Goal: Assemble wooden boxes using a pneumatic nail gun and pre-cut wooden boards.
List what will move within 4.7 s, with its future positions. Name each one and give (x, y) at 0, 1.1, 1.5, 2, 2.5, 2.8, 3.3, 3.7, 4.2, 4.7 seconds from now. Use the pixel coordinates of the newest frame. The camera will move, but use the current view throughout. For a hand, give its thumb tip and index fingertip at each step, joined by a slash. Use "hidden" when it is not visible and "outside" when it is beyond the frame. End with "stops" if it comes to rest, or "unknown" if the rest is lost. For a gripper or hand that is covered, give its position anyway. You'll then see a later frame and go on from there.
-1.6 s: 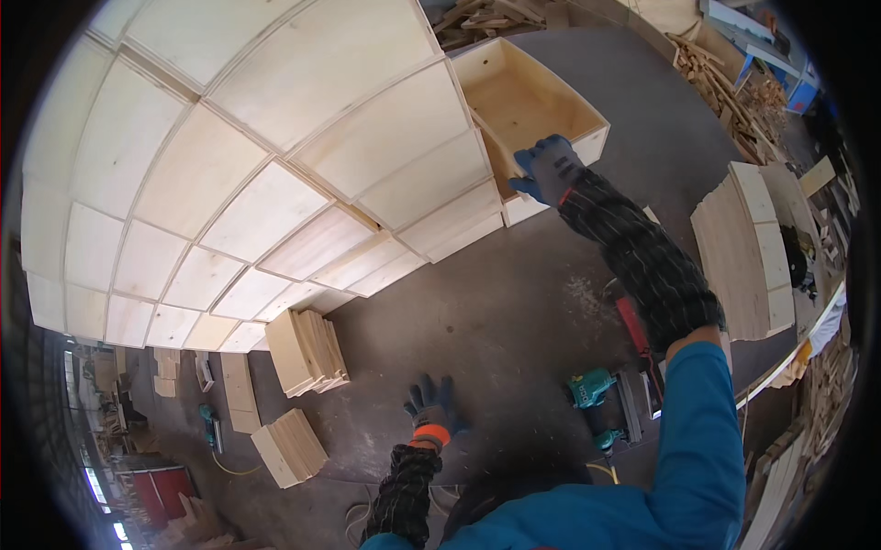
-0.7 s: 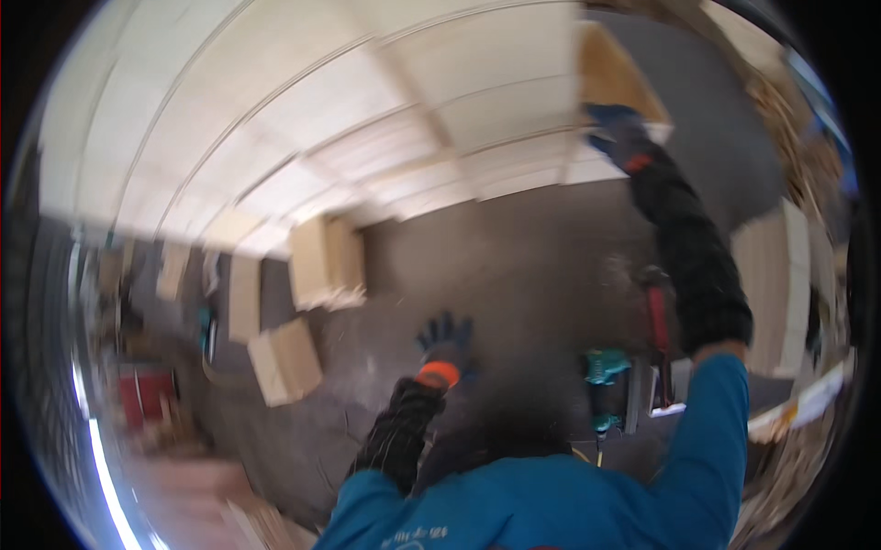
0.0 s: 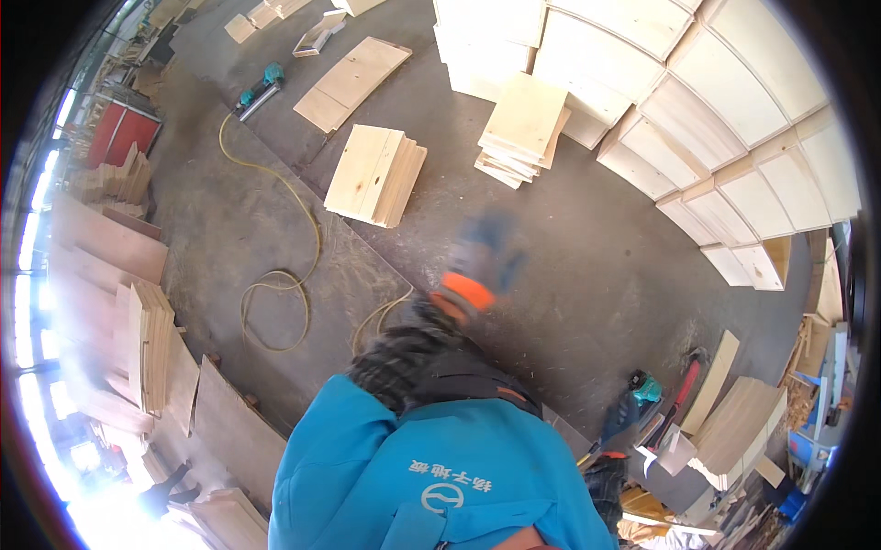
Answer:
short wooden board: (526, 113) (459, 196) (517, 254) (495, 283) (531, 286) (514, 280) (511, 288) (523, 284) stops
long grooved wooden board: hidden hidden hidden hidden (724, 367) (668, 289) (567, 199) (553, 198) (543, 194) (539, 201)
left hand: (527, 256)/(508, 213) (442, 247)/(465, 201) (504, 283)/(510, 263) (484, 296)/(482, 283) (517, 292)/(518, 281) (501, 287)/(502, 277) (497, 290)/(505, 279) (509, 287)/(513, 278) (509, 285)/(511, 270) (501, 292)/(493, 264)
right hand: (618, 404)/(630, 392) (659, 269)/(662, 255) (615, 159)/(611, 147) (780, 361)/(782, 352) (709, 450)/(701, 439) (656, 383)/(674, 376) (611, 299)/(628, 273) (592, 252)/(579, 247) (567, 264)/(582, 249) (556, 297)/(570, 267)

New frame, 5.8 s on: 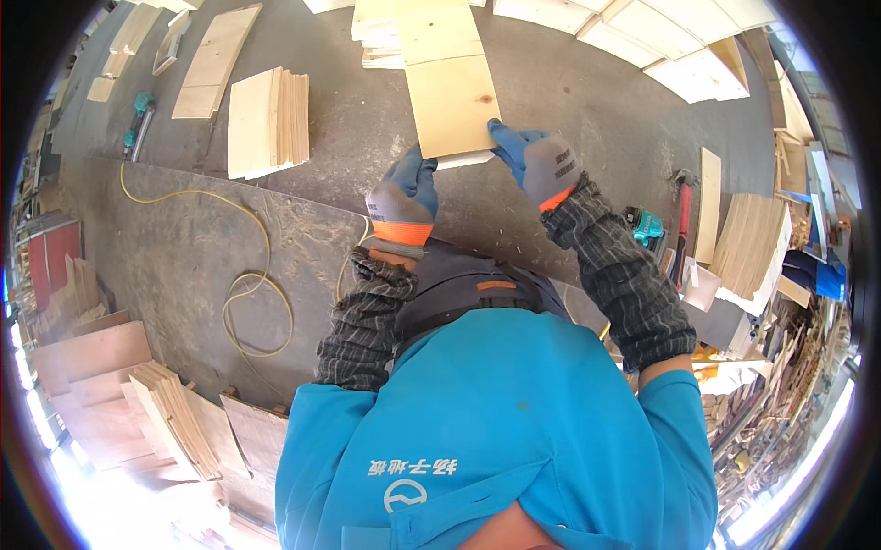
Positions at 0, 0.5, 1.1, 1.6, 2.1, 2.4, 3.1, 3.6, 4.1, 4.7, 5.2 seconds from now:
short wooden board: (464, 159) (463, 162) (463, 160) (463, 161) (482, 156) (484, 156) (485, 155) (488, 155) hidden hidden hidden
teal pneumatic nail gun: (646, 231) (646, 231) (646, 231) (646, 231) (646, 231) (646, 231) (646, 231) (643, 235) (646, 250) (567, 178) (552, 176)
left hand: (430, 159)/(425, 141) (429, 161)/(425, 144) (427, 161)/(427, 144) (432, 166)/(424, 144) (470, 156)/(469, 132) (468, 156)/(467, 132) (466, 156)/(463, 133) (470, 157)/(467, 135) (476, 159)/(473, 135) stops
right hand: (501, 153)/(495, 127) (503, 156)/(494, 132) (499, 148)/(497, 126) (502, 151)/(499, 137) (507, 153)/(496, 122) (507, 159)/(494, 128) (506, 161)/(511, 136) (619, 252)/(653, 239) (646, 249)/(648, 245) (564, 216)/(556, 212) (550, 214)/(539, 192)

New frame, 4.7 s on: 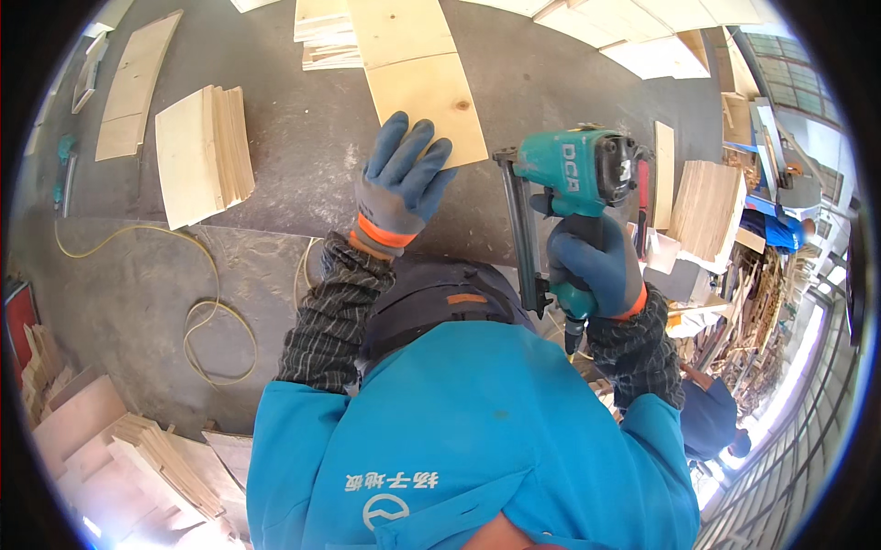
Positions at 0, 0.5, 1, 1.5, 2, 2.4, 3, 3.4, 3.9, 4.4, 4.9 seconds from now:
teal pneumatic nail gun: (571, 203) (556, 201) (557, 202) (577, 220) (508, 216) (497, 214) (501, 215) (522, 211) (532, 213) (544, 209) (596, 213)
left hand: (450, 170)/(446, 146) (456, 170)/(451, 148) (457, 171)/(452, 149) (414, 184)/(404, 150) (420, 187)/(410, 153) (418, 184)/(414, 158) (418, 185)/(415, 159) (420, 181)/(413, 159) (420, 181)/(413, 159) (418, 181)/(412, 159) (408, 192)/(387, 153)
right hand: (564, 239)/(551, 230) (549, 237)/(529, 208) (550, 241)/(530, 210) (570, 257)/(550, 214) (504, 255)/(491, 238) (489, 258)/(480, 244) (493, 259)/(478, 234) (516, 250)/(496, 218) (524, 252)/(505, 218) (534, 246)/(515, 214) (583, 238)/(581, 224)

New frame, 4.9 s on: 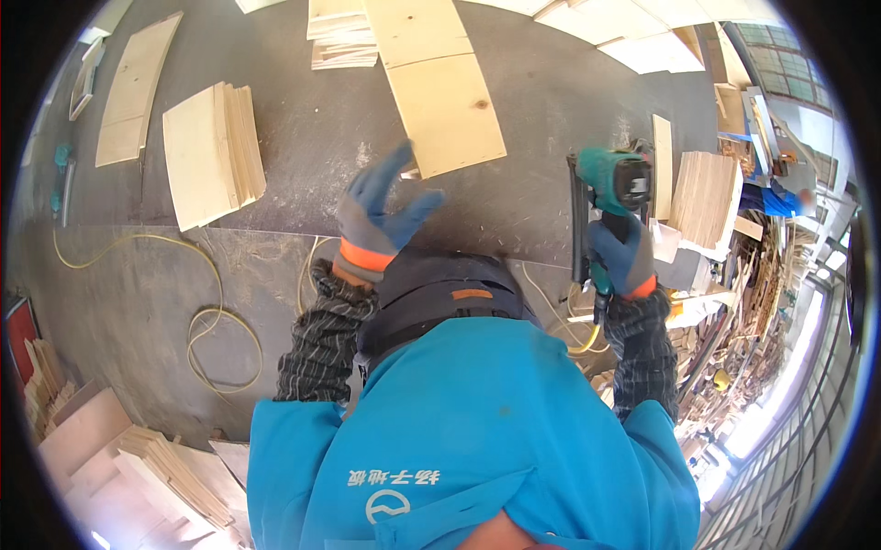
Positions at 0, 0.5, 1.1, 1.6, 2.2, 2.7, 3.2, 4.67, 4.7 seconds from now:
short wooden board: (412, 173) (447, 172) (514, 113) (558, 78) (547, 66) (546, 63) (548, 62) (562, 51) (562, 51)
long grooved wooden board: (429, 62) (424, 63) (576, 200) (620, 146) (598, 125) (595, 120) (594, 120) (577, 111) (577, 111)
short wooden board: (193, 158) (193, 158) (193, 158) (193, 158) (196, 149) (186, 139) (276, 214) hidden hidden
teal pneumatic nail gun: (606, 206) (588, 208) (602, 214) stops
left hand: (429, 189)/(408, 150) (426, 144)/(425, 134) (479, 217)/(468, 193) (381, 115)/(341, 83) (212, 161)/(184, 175) (200, 179)/(182, 135) (295, 166)/(351, 145) (516, 213)/(519, 170) (520, 215)/(526, 171)
right hand: (596, 230)/(592, 217) (588, 225)/(599, 200) (665, 207)/(634, 195) (639, 244)/(628, 227) (602, 219)/(591, 208) (613, 220)/(602, 208) (608, 219)/(596, 211) (578, 233)/(582, 219) (582, 234)/(593, 213)

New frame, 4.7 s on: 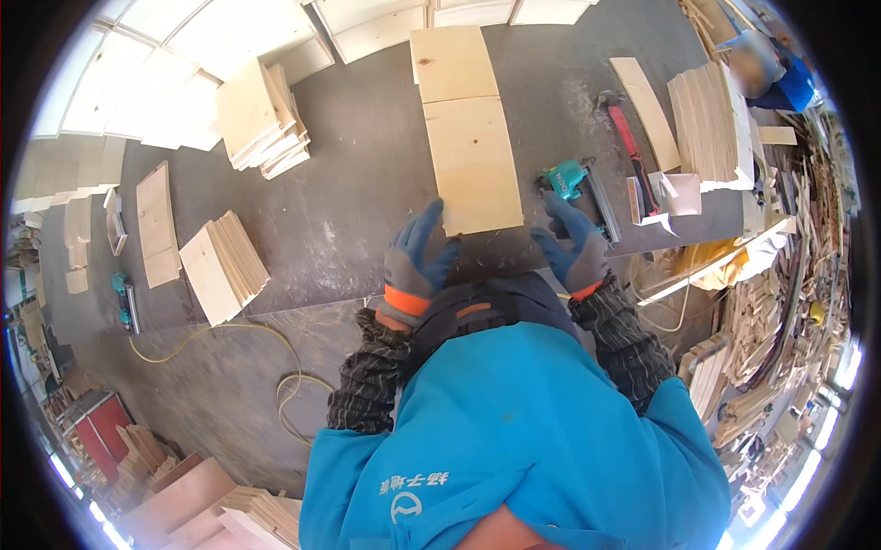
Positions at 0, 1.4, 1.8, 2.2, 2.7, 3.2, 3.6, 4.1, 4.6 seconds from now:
long grooved wooden board: (464, 115) (456, 122) (459, 113) (464, 119) (470, 140) (474, 149) (471, 140) stops
left hand: (457, 240)/(438, 200) (451, 243)/(446, 216) (460, 237)/(449, 203) (458, 240)/(451, 215) (462, 239)/(456, 217) (467, 250)/(458, 217) (494, 234)/(496, 209) stops
right hand: (532, 233)/(542, 205) (507, 235)/(510, 222) (523, 231)/(515, 203) (529, 234)/(518, 203) (532, 230)/(519, 205) (529, 227)/(518, 204) (527, 232)/(514, 204) (569, 219)/(591, 188) (570, 218)/(588, 184)

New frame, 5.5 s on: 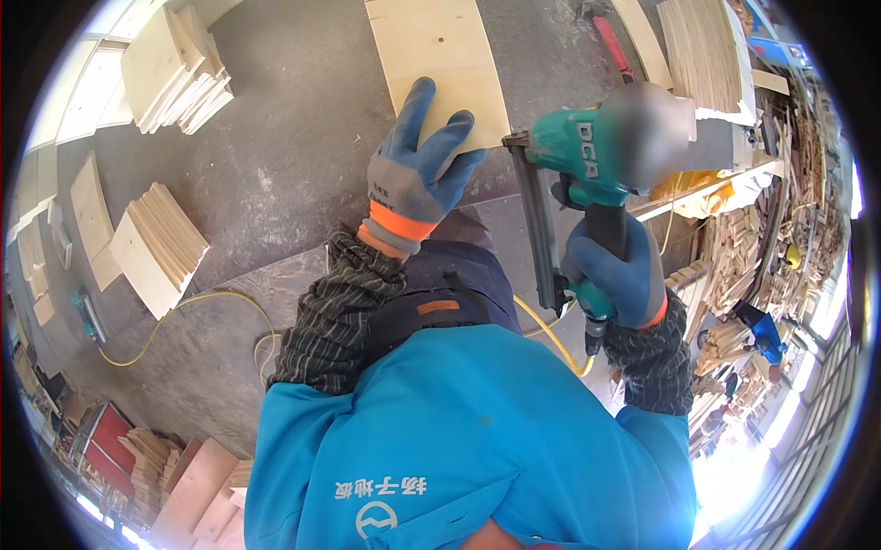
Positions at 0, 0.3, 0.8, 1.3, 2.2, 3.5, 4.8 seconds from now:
teal pneumatic nail gun: (585, 192) (583, 191) (582, 194) (578, 201) (575, 200) (514, 209) (531, 207)
left hand: (478, 153)/(469, 122) (478, 152)/(468, 122) (477, 151)/(470, 121) (479, 150)/(471, 122) (481, 151)/(471, 122) (423, 167)/(417, 142) (428, 164)/(419, 142)
right hand: (580, 245)/(579, 244) (577, 246)/(575, 241) (579, 250)/(570, 233) (578, 248)/(563, 231) (575, 248)/(561, 225) (510, 266)/(508, 245) (530, 262)/(528, 246)

